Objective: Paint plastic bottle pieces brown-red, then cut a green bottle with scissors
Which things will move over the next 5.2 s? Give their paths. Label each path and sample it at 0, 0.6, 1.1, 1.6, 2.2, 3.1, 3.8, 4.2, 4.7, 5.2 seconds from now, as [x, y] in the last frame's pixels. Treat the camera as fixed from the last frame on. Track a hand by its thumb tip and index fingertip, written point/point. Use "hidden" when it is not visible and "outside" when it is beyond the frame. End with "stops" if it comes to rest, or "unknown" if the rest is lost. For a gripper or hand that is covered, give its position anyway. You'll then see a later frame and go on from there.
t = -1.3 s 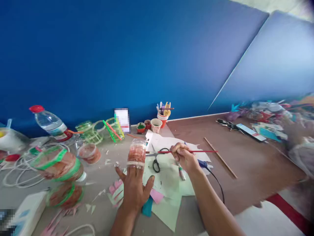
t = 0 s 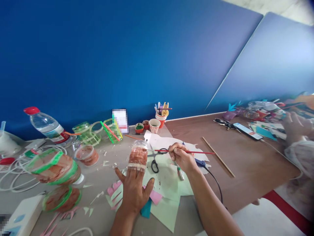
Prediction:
clear plastic bottle piece painted brown-red: [138, 156] [134, 155] [133, 155] [148, 159] [156, 165] [155, 160] [152, 157] [151, 157] [148, 161] [147, 161]
red-handled paintbrush: [180, 151] [178, 152] [175, 152] [181, 150] [174, 153] [175, 151] [170, 150] [169, 150] [168, 152] [168, 153]
left hand: [148, 177]/[144, 164] [143, 176]/[139, 158] [139, 176]/[136, 158] [154, 187]/[153, 166] [160, 195]/[163, 175] [149, 176]/[150, 163] [146, 174]/[148, 170] [144, 174]/[145, 169] [141, 172]/[145, 161] [129, 171]/[141, 160]
right hand: [174, 150]/[171, 152] [174, 149]/[171, 152] [171, 150]/[169, 152] [174, 144]/[166, 140] [166, 150]/[160, 144] [166, 149]/[162, 140] [165, 146]/[161, 142] [163, 147]/[160, 142] [161, 153]/[158, 143] [161, 155]/[159, 143]

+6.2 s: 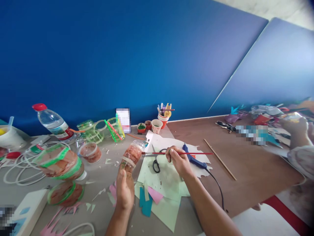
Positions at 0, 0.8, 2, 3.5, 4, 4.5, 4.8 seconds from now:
red-handled paintbrush: [177, 153] [175, 153] [176, 157] [177, 159] [175, 159] [176, 162] [178, 162]
left hand: [122, 167]/[129, 155] [110, 166]/[123, 155] [112, 166]/[122, 155] [124, 168]/[128, 157] [122, 168]/[128, 156] [125, 169]/[128, 156] [130, 170]/[129, 156]
right hand: [170, 149]/[167, 156] [171, 149]/[166, 154] [169, 153]/[165, 155] [167, 155]/[165, 157] [167, 157]/[164, 160] [166, 160]/[163, 165] [167, 161]/[163, 164]

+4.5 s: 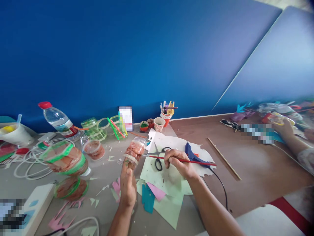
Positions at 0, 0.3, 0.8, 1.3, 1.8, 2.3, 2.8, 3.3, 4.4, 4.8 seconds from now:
clear plastic bottle piece painted brown-red: [135, 151] [135, 150] [136, 151] [137, 151] [137, 151] stops
red-handled paintbrush: [179, 160] [181, 161] [181, 160] [181, 158] [181, 159] [181, 159] [186, 156] [183, 153] stops
right hand: [169, 158]/[165, 163] [170, 159]/[166, 162] [171, 159]/[165, 162] [173, 157]/[169, 161] [173, 157]/[168, 160] [173, 157]/[169, 161] [176, 155]/[173, 159] [179, 151]/[174, 154] stops

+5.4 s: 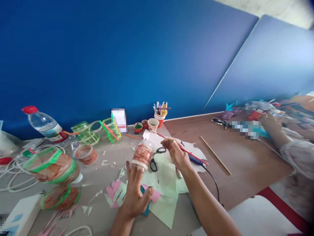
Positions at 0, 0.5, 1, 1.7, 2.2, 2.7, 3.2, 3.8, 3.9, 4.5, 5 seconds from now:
clear plastic bottle piece painted brown-red: [143, 155] [154, 162] [146, 158] [132, 155] [128, 154] [126, 154] [127, 154] [127, 154] [129, 154] [151, 162] [152, 159]
red-handled paintbrush: [180, 148] [174, 151] [174, 153] [174, 157] [172, 157] [171, 158] [170, 156] [172, 153] [174, 149] stops
left hand: [150, 186]/[142, 164] [157, 196]/[153, 167] [131, 175]/[143, 157] [132, 172]/[131, 155] [129, 172]/[127, 156] [114, 169]/[124, 157] [112, 170]/[123, 155] [114, 171]/[125, 157] [123, 172]/[129, 159] [156, 194]/[149, 173] [145, 185]/[144, 168]
right hand: [173, 141]/[166, 140] [163, 147]/[159, 143] [163, 150]/[160, 142] [167, 153]/[161, 162] [167, 153]/[161, 161] [163, 155]/[159, 163] [167, 152]/[162, 160] [170, 150]/[165, 156] [174, 147]/[167, 150] [166, 146]/[159, 142] [164, 149]/[160, 141]

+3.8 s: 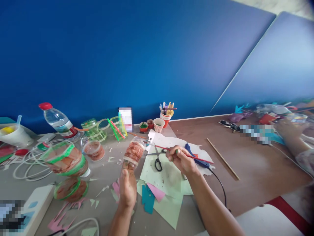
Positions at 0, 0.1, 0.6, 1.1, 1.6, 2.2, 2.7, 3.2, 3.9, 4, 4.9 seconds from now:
clear plastic bottle piece painted brown-red: [134, 152] [136, 152] [157, 161] [159, 158] [153, 159] [145, 158] [139, 154] [134, 153] [131, 153] stops
left hand: [122, 167]/[132, 154] [130, 169]/[135, 157] [162, 193]/[155, 171] [151, 183]/[150, 167] [133, 166]/[146, 159] [135, 167]/[140, 156] [144, 173]/[136, 158] [137, 170]/[133, 157] [128, 169]/[128, 156] [130, 169]/[130, 156] [121, 167]/[126, 155]
right hand: [177, 151]/[172, 156] [181, 147]/[174, 150] [172, 146]/[165, 142] [170, 149]/[167, 141] [168, 157]/[165, 142] [176, 155]/[169, 142] [179, 151]/[170, 159] [175, 152]/[168, 162] [176, 154]/[168, 162] [174, 155]/[167, 163] [172, 154]/[167, 163]

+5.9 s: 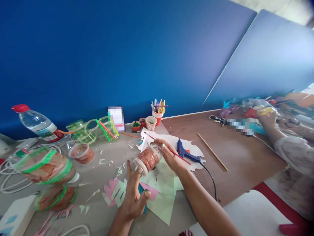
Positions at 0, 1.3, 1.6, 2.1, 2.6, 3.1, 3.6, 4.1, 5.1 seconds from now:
clear plastic bottle piece painted brown-red: [148, 159] [129, 158] [127, 158] [125, 158] [126, 158] [122, 158] [121, 159] [121, 157] [123, 156]
red-handled paintbrush: [168, 149] [172, 154] [171, 156] [171, 157] [169, 157] [168, 158] [165, 159] stops
left hand: [147, 190]/[139, 167] [131, 174]/[131, 164] [130, 173]/[133, 162] [130, 173]/[132, 161] [129, 172]/[132, 162] [123, 172]/[128, 160] [122, 172]/[126, 159] [124, 172]/[129, 159] [118, 171]/[125, 160]
right hand: [161, 145]/[155, 141] [170, 149]/[163, 159] [166, 152]/[159, 161] [164, 153]/[159, 163] [162, 157]/[157, 156] [157, 157]/[154, 157] [156, 160]/[152, 159] stops

